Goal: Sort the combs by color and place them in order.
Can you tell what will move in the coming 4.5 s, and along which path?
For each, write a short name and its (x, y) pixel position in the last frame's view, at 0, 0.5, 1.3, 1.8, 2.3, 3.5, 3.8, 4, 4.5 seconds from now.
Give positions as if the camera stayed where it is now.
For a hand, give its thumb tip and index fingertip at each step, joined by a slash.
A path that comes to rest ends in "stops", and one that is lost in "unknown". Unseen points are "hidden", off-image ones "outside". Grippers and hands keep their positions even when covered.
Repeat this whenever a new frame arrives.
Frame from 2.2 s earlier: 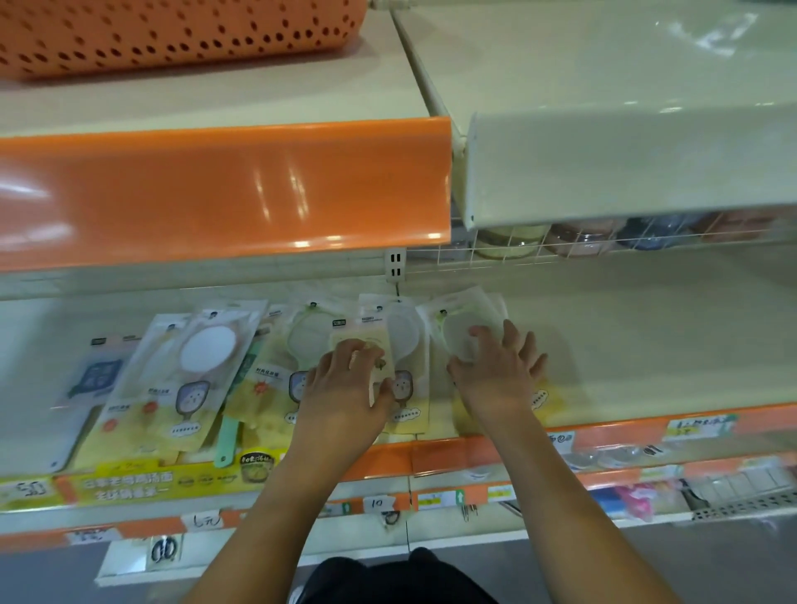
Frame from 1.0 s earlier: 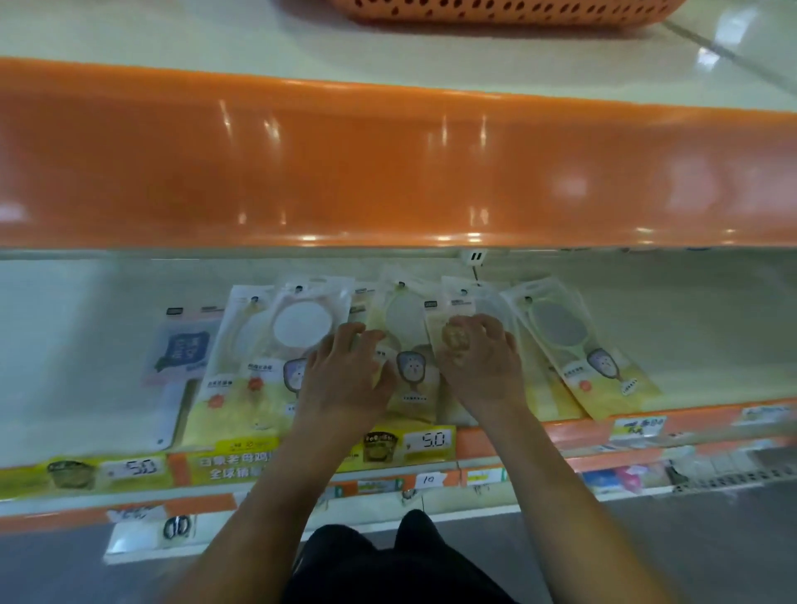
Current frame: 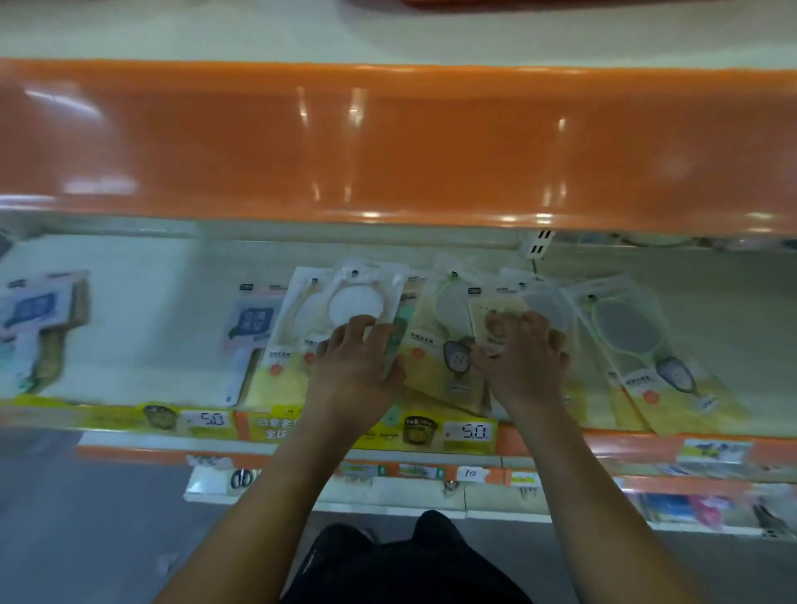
cream square comb in packaging: (498, 321) (405, 338) (1, 503) outside outside outside outside outside outside
left hand: (399, 359)/(387, 332) (337, 401)/(320, 375) outside outside outside outside outside outside outside
right hand: (474, 346)/(489, 323) (390, 372)/(400, 334) (16, 545)/(44, 480) outside outside outside outside outside outside

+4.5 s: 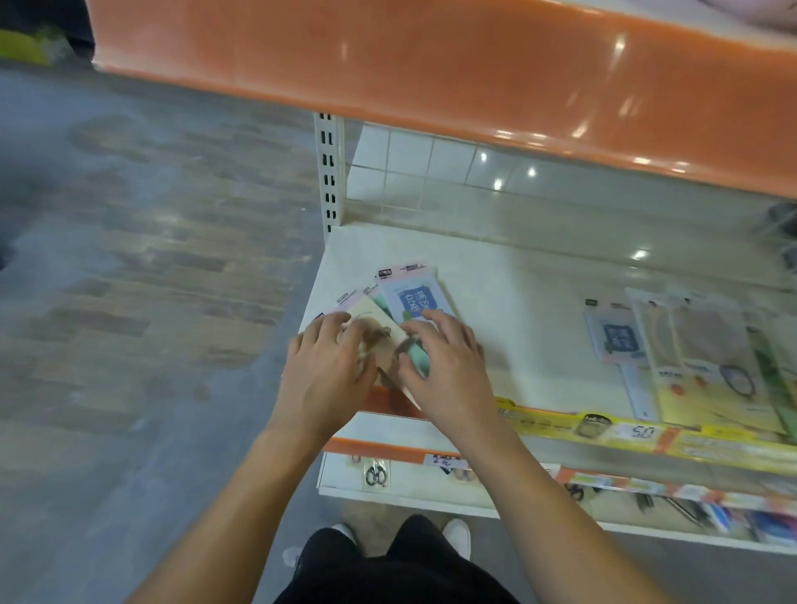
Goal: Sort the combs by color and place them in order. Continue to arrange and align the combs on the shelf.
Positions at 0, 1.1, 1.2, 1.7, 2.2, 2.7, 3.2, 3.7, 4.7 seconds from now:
cream square comb in packaging: (377, 336) (399, 356) (399, 356) (399, 356) hidden hidden hidden hidden hidden
green oval comb in yellow pouch: (786, 357) (786, 357) (786, 357) (786, 357) (786, 357) (786, 357) (786, 357) (786, 357) outside
left hand: (367, 362)/(361, 333) (667, 457)/(661, 418) (701, 470)/(691, 433) (764, 486)/(752, 445) (778, 433)/(777, 397) outside outside outside/(782, 351) outside/(794, 362)
right hand: (404, 357)/(405, 327) (720, 458)/(711, 427) (742, 472)/(745, 441) (796, 498)/outside outside outside outside (782, 364)/(793, 344) outside

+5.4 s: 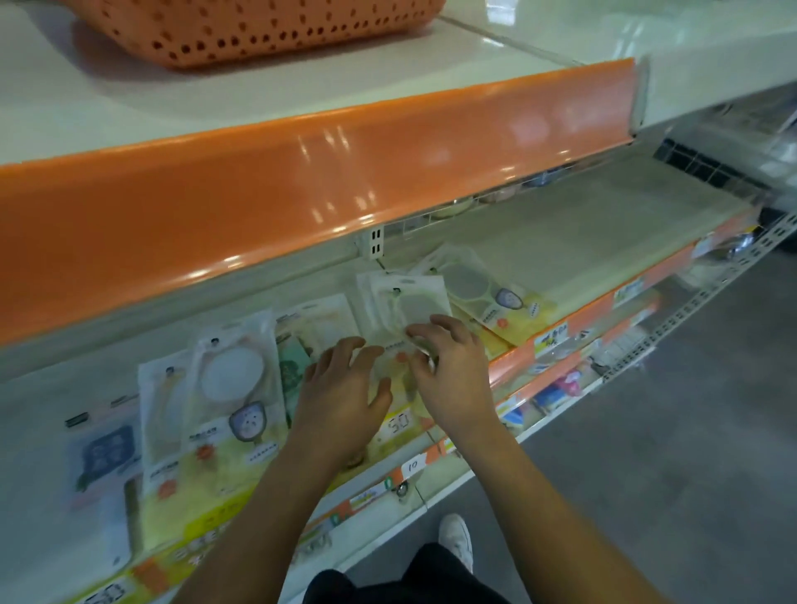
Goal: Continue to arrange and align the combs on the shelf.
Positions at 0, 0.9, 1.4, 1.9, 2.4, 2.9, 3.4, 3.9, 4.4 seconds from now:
green oval comb in yellow pouch: (415, 314) (501, 258) (501, 264) (502, 267) (505, 281) stops
left hand: (385, 384)/(376, 356) (485, 308)/(467, 287) (481, 319)/(461, 301) (471, 324)/(453, 308) (425, 334)/(403, 316) (382, 333)/(363, 311) (366, 341)/(349, 318) (370, 340)/(351, 322) (375, 340)/(360, 318)
right hand: (416, 351)/(408, 332) (505, 283)/(495, 268) (489, 297)/(489, 274) (482, 297)/(487, 276) (437, 303)/(440, 266) (397, 323)/(400, 289) (377, 338)/(385, 308) (378, 340)/(370, 318) (400, 329)/(377, 315)

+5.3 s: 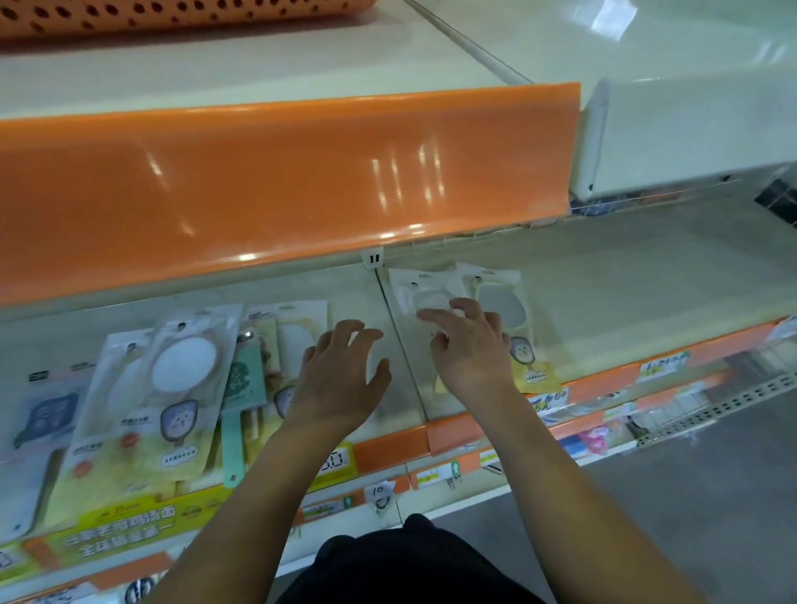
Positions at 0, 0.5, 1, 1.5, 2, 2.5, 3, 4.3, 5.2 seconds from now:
pale blue oval comb in yellow pouch: (426, 303) (429, 317) (426, 320) (447, 329) stops
pink oval comb in yellow pouch: (181, 391) (181, 391) (181, 391) (181, 391) (181, 391) (181, 391) (181, 391) (160, 368) (157, 370)
left hand: (384, 359)/(378, 332) (402, 357)/(392, 333) (412, 365)/(396, 344) (359, 400)/(339, 372) (179, 508)/(162, 470) (34, 595)/(35, 540) outside outside/(13, 422) (52, 451)/(80, 404)
right hand: (443, 335)/(420, 311) (426, 361)/(419, 322) (425, 364)/(417, 323) (376, 383)/(376, 340) (234, 458)/(238, 407) (130, 515)/(147, 454) (96, 467)/(119, 413) (95, 422)/(123, 381) (119, 428)/(119, 394)

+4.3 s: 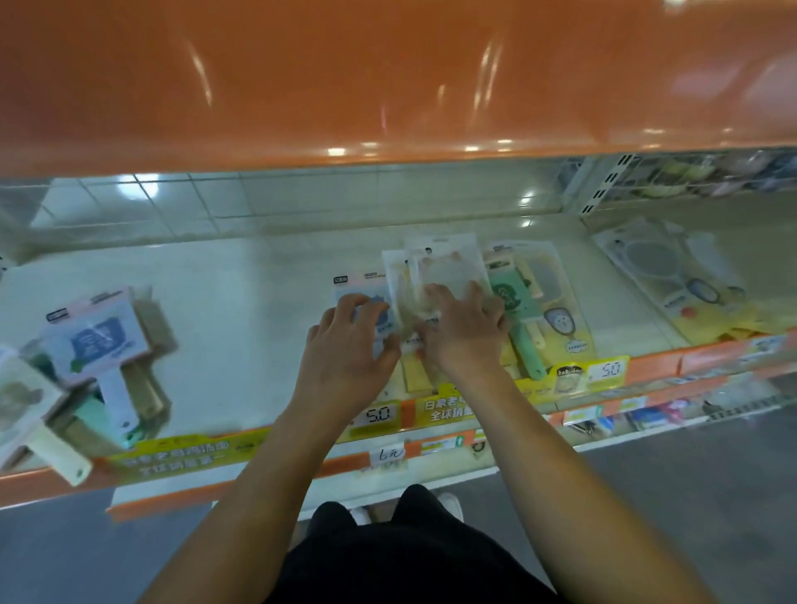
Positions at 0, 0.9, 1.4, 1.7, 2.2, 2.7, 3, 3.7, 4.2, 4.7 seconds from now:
pink oval comb in yellow pouch: (448, 281) (465, 280) (529, 281) (600, 274) (657, 278) (671, 265) (658, 266) (641, 278) stops
left hand: (393, 335)/(383, 306) (445, 328)/(438, 296) (523, 332)/(511, 304) (605, 332)/(584, 304) (676, 338)/(649, 314) (660, 301)/(648, 278) (640, 291)/(627, 270) (619, 301)/(607, 278) (580, 327)/(549, 308) (537, 333)/(509, 312)
right hand: (417, 318)/(430, 288) (469, 320)/(466, 292) (548, 318)/(542, 290) (623, 307)/(617, 281) (686, 306)/(679, 282) (687, 295)/(685, 272) (650, 283)/(660, 271) (643, 278)/(651, 257) (594, 308)/(593, 277) (554, 309)/(552, 277)

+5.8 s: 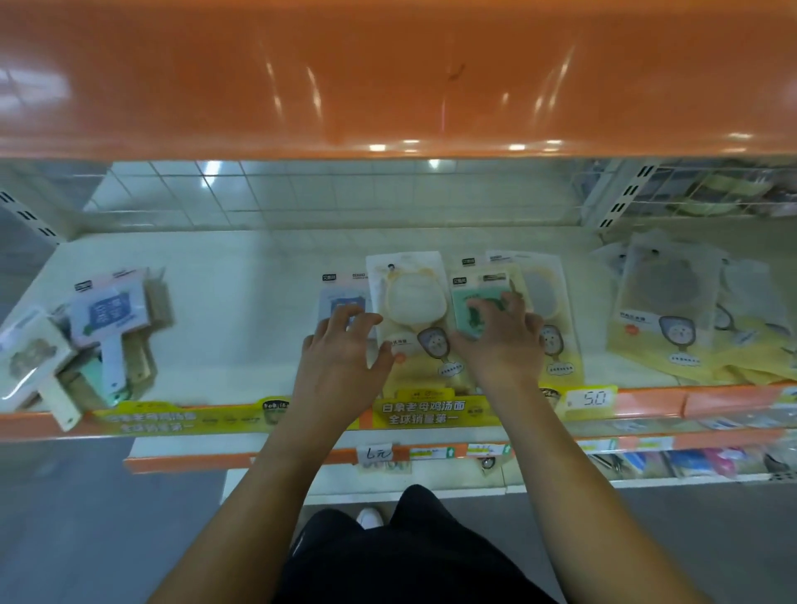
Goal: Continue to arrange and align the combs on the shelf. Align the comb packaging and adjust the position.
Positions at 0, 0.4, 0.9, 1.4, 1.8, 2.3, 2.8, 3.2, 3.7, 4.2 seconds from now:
mint green square comb in packaging: (478, 306) (483, 302) (367, 337) (200, 383) (54, 441) outside outside (23, 283) (42, 277) (20, 278)
left hand: (390, 343)/(377, 323) (407, 348)/(391, 323) (315, 414)/(292, 392) (125, 485)/(110, 460) outside outside outside outside (10, 339)/(20, 301) (51, 343)/(88, 314)
right hand: (451, 328)/(472, 301) (463, 329)/(475, 296) (358, 372)/(358, 333) (194, 420)/(199, 376) (55, 477)/(70, 423) outside outside/(5, 299) (27, 308)/(56, 277) (57, 295)/(113, 268) (120, 332)/(146, 307)

